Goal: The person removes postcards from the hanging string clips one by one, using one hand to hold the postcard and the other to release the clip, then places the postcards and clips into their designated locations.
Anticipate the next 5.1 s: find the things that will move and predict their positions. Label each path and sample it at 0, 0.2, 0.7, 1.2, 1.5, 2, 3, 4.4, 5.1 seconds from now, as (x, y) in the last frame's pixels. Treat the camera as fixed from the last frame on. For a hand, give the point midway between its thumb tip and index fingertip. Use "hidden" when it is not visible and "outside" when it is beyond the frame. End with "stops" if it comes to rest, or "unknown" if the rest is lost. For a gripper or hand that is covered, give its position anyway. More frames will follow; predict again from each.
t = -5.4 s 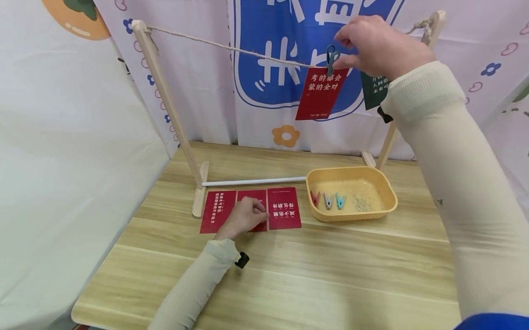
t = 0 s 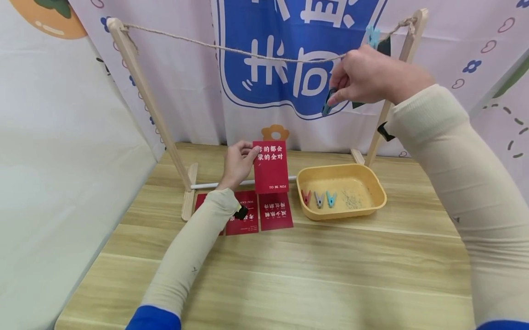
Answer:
red postcard reading 考的都会: (271, 167) (271, 167) (270, 169) (270, 173) (272, 176) (271, 183) (271, 199) (273, 221) (273, 228)
dark blue clothespin: (329, 104) (329, 109) (330, 117) (332, 130) (333, 139) (336, 151) (343, 166) (348, 183) (347, 190)
left hand: (251, 148) (250, 148) (250, 150) (251, 153) (252, 157) (250, 163) (249, 179) (249, 201) (248, 209)
right hand: (324, 100) (324, 105) (325, 116) (327, 128) (327, 135) (328, 147) (330, 163) (335, 178) (338, 185)

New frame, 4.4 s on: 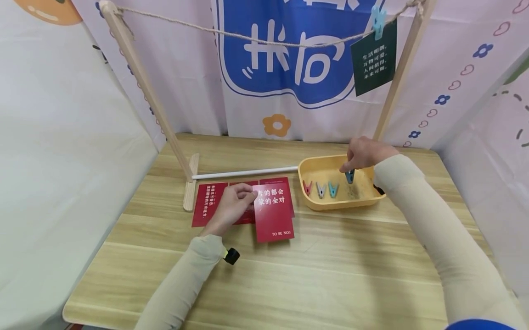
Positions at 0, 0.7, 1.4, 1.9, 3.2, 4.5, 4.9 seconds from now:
red postcard reading 考的都会: (274, 212) (273, 219) (276, 232) (277, 239) (280, 252) stops
dark blue clothespin: (350, 174) (349, 181) (348, 188) stops
left hand: (250, 192) (249, 200) (252, 213) (254, 219) (256, 232) (260, 203) (260, 190)
right hand: (337, 169) (340, 176) (338, 182) (339, 183) (338, 180) (325, 153) (328, 142)

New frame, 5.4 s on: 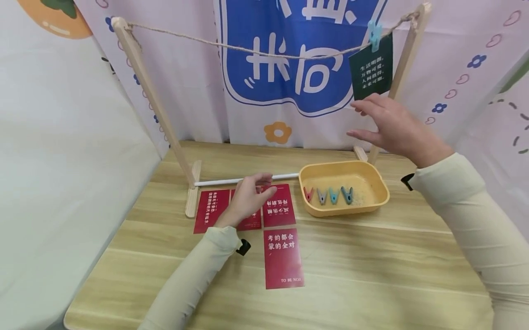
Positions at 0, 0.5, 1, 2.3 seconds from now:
left hand: (268, 182) (282, 165) (294, 148) (331, 94)
right hand: (341, 122) (356, 88) (370, 55) (372, 28)

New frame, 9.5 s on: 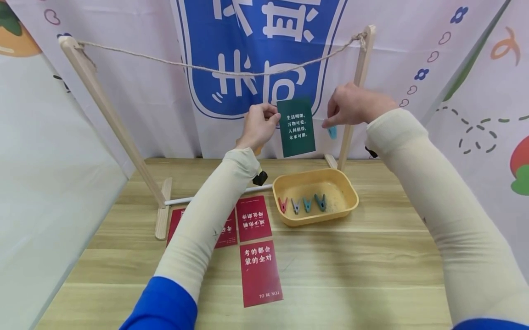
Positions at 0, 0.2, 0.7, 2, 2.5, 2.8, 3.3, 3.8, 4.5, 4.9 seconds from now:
dark green postcard: (296, 127) (295, 129) (293, 137) (279, 155) (271, 168) (265, 175) (252, 185) (239, 195) (218, 214) (215, 228)
light blue clothespin: (332, 131) (332, 135) (331, 148) (338, 173) (338, 181) (339, 182) (338, 187) (337, 191) (335, 195) (337, 199)
left hand: (272, 114) (272, 116) (269, 124) (255, 143) (246, 155) (239, 162) (226, 173) (212, 183) (191, 203) (189, 216)
right hand: (318, 126) (318, 130) (316, 144) (325, 170) (326, 177) (326, 179) (327, 184) (326, 187) (323, 189) (325, 193)

